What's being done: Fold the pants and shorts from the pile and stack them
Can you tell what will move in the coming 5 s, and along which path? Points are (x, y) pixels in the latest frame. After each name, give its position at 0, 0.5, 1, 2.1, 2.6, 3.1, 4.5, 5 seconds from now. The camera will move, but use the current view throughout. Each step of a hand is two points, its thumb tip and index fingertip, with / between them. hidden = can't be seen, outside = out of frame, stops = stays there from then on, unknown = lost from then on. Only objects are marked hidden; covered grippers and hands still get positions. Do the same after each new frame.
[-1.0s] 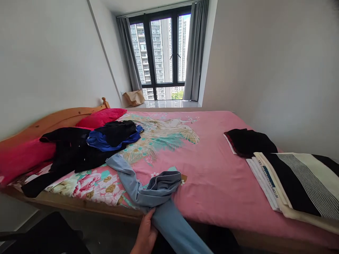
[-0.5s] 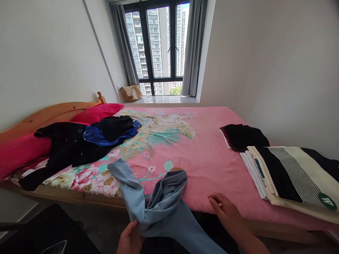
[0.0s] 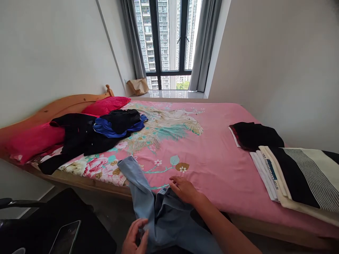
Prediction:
light blue pants: (167, 219) (190, 233) (200, 238) (223, 106) (219, 149) (222, 186) (225, 61) (194, 157)
left hand: (154, 227)/(152, 217) outside outside unknown
right hand: (171, 187)/(170, 181) (226, 219)/(217, 215) (223, 215)/(220, 214) unknown

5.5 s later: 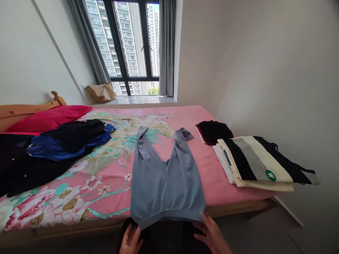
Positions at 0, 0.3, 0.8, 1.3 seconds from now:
light blue pants: (166, 180) (167, 181) (168, 182) (168, 187)
right hand: (201, 214)/(198, 213) (199, 217)/(199, 218) (202, 218)/(202, 218) (201, 230)/(203, 226)

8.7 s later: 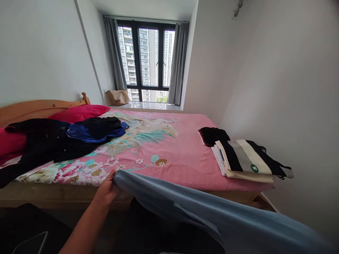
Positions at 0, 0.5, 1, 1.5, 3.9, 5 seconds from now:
light blue pants: (212, 212) (188, 203) (180, 223) (187, 211) (174, 227) (198, 148)
left hand: (119, 171)/(120, 172) (145, 159)/(162, 162) (182, 176)/(194, 181) (159, 201)/(161, 197) (156, 215)/(155, 222) (157, 110)/(157, 106)

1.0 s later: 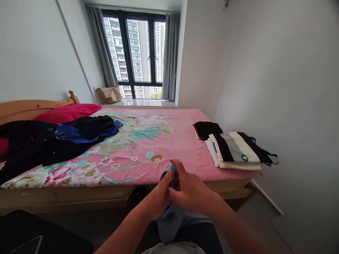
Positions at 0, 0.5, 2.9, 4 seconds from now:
light blue pants: (172, 215) (180, 203) (167, 219) (188, 142)
left hand: (173, 170)/(185, 175) (154, 197)/(156, 193) (150, 210)/(149, 217) (144, 106)/(144, 102)
right hand: (175, 184)/(171, 163) (194, 168)/(191, 165) (179, 251)/(179, 223) (226, 97)/(216, 97)

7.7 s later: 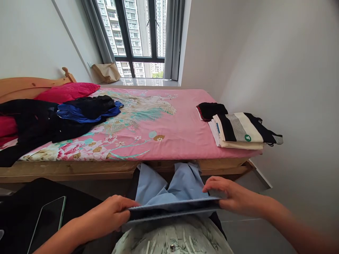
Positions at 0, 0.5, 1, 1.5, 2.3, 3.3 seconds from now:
light blue pants: (171, 194) (171, 185) (171, 176) (171, 172) (170, 173) (173, 186)

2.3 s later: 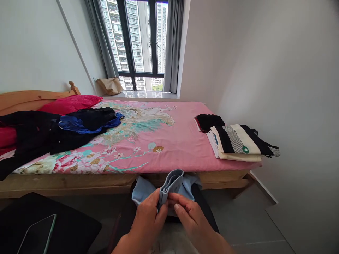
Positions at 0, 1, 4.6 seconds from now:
light blue pants: (169, 188) (173, 202) (204, 103)
left hand: (165, 202)/(169, 202) (188, 228)/(197, 214) (141, 174)/(142, 170)
right hand: (174, 205)/(165, 195) (185, 190)/(185, 196) unknown

